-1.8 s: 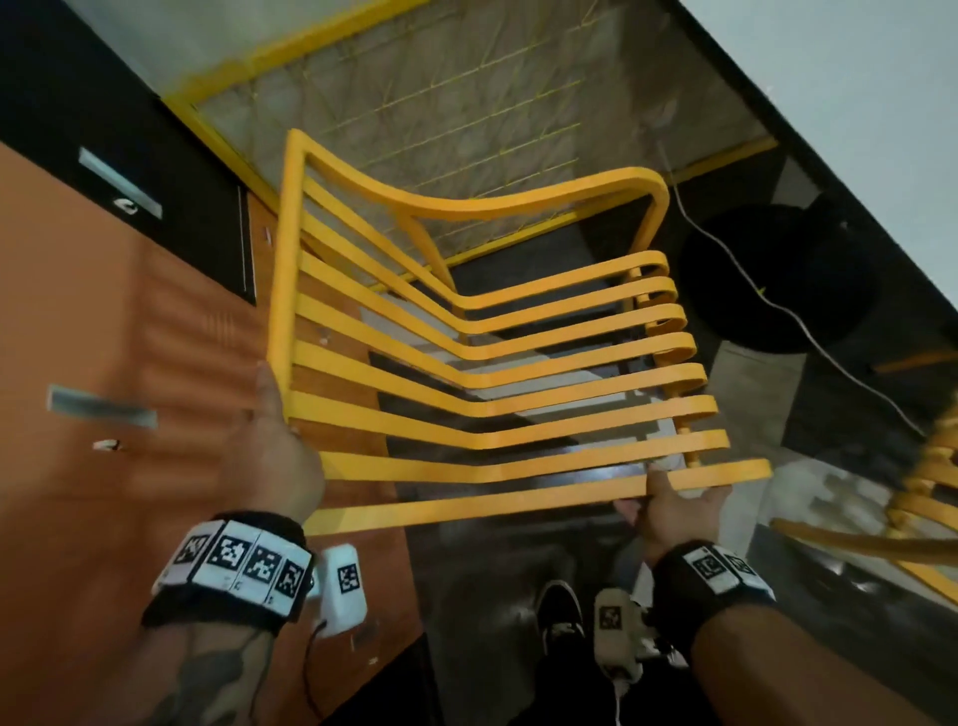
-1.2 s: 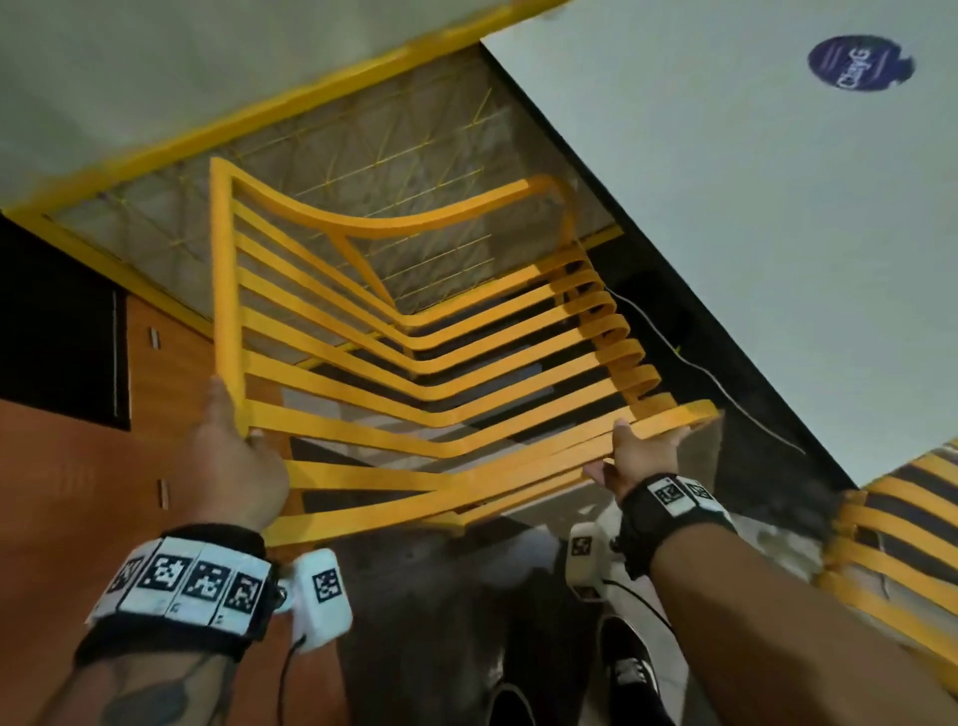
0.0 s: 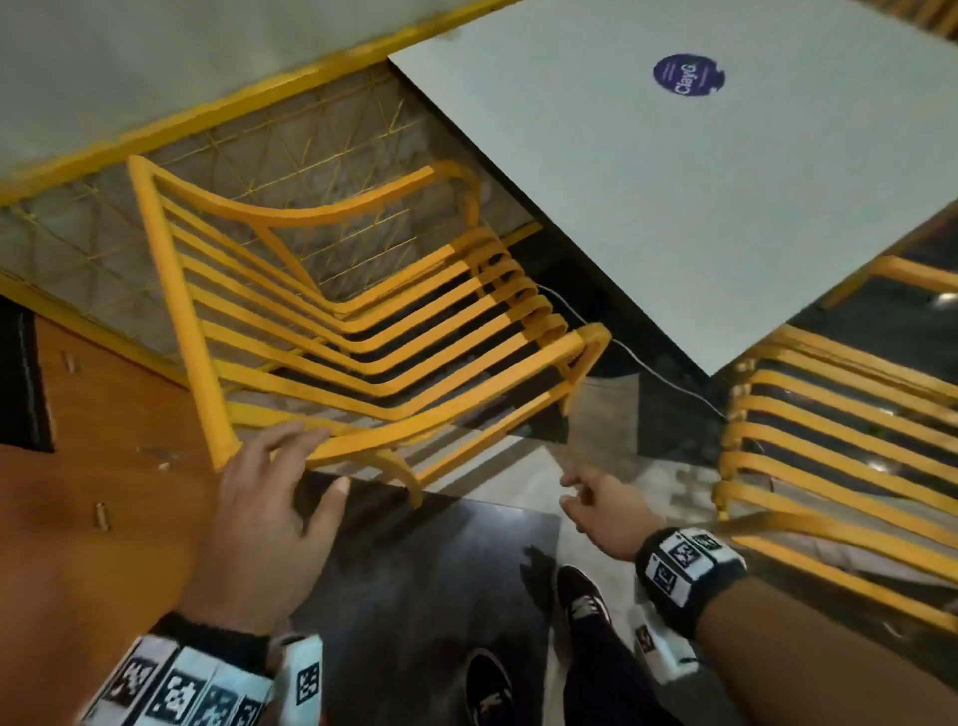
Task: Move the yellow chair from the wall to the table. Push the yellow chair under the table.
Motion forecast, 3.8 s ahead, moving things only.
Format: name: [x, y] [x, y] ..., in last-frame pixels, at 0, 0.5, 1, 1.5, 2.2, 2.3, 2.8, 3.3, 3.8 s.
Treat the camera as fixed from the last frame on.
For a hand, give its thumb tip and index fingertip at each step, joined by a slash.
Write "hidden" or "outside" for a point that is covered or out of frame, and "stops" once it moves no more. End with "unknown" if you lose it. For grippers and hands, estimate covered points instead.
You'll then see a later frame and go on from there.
yellow slatted armchair: [853, 442] [853, 442] [853, 442] [853, 442] [853, 442] outside [928, 432] [882, 421] [862, 392]
right hand: [564, 501]/[560, 488] outside outside outside outside outside outside outside outside

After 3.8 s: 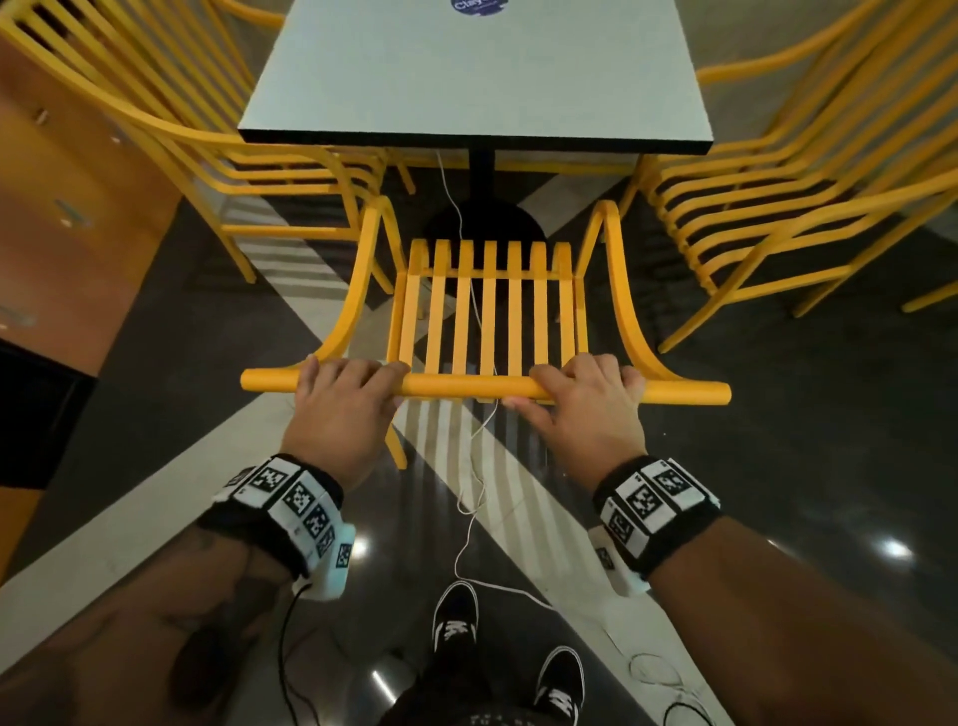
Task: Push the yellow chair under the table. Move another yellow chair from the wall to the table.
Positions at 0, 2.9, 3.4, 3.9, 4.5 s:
yellow slatted armchair: [486, 322] [625, 256] stops
yellow slatted armchair: [786, 195] [786, 195] [790, 182] [795, 185] [773, 162]

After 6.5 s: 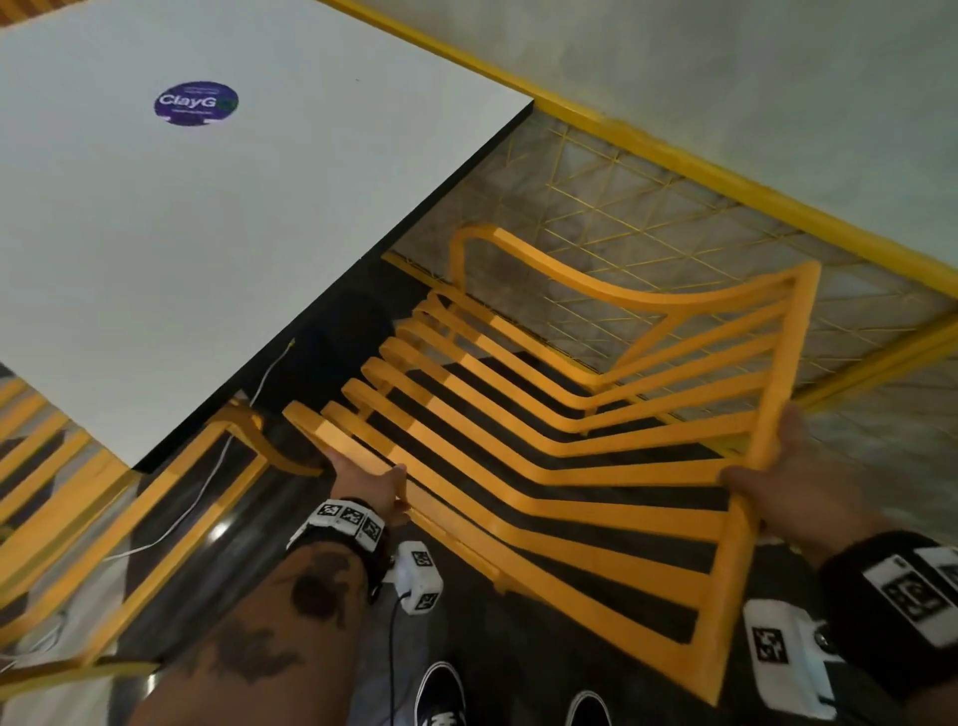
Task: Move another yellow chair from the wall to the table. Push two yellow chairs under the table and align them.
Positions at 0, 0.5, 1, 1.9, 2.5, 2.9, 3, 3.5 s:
yellow slatted armchair: [82, 516] [82, 516] [82, 516] outside outside outside outside outside
yellow slatted armchair: [554, 457] [514, 460] [514, 460] [438, 446] [420, 460] [401, 456] stops
left hand: [400, 468]/[339, 449] outside [94, 690]/[86, 667] [69, 528]/[77, 477] [89, 540]/[98, 494] [105, 550]/[80, 490] [100, 571]/[56, 509] unknown

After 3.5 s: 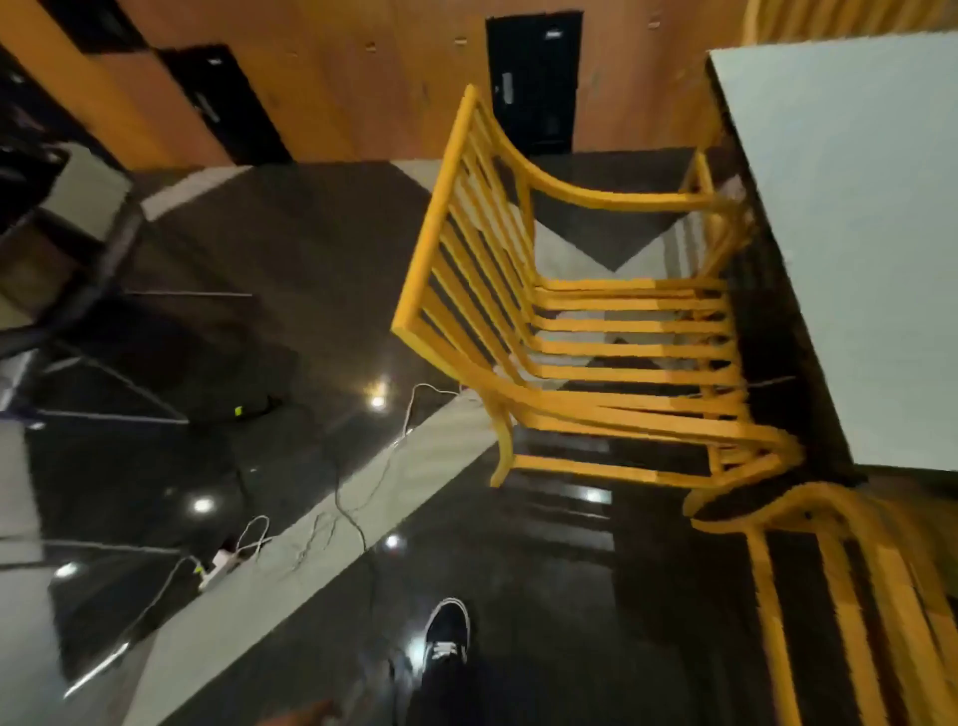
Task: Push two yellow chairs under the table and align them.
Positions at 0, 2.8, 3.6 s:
yellow slatted armchair: [838, 21] [838, 21] [784, 84]

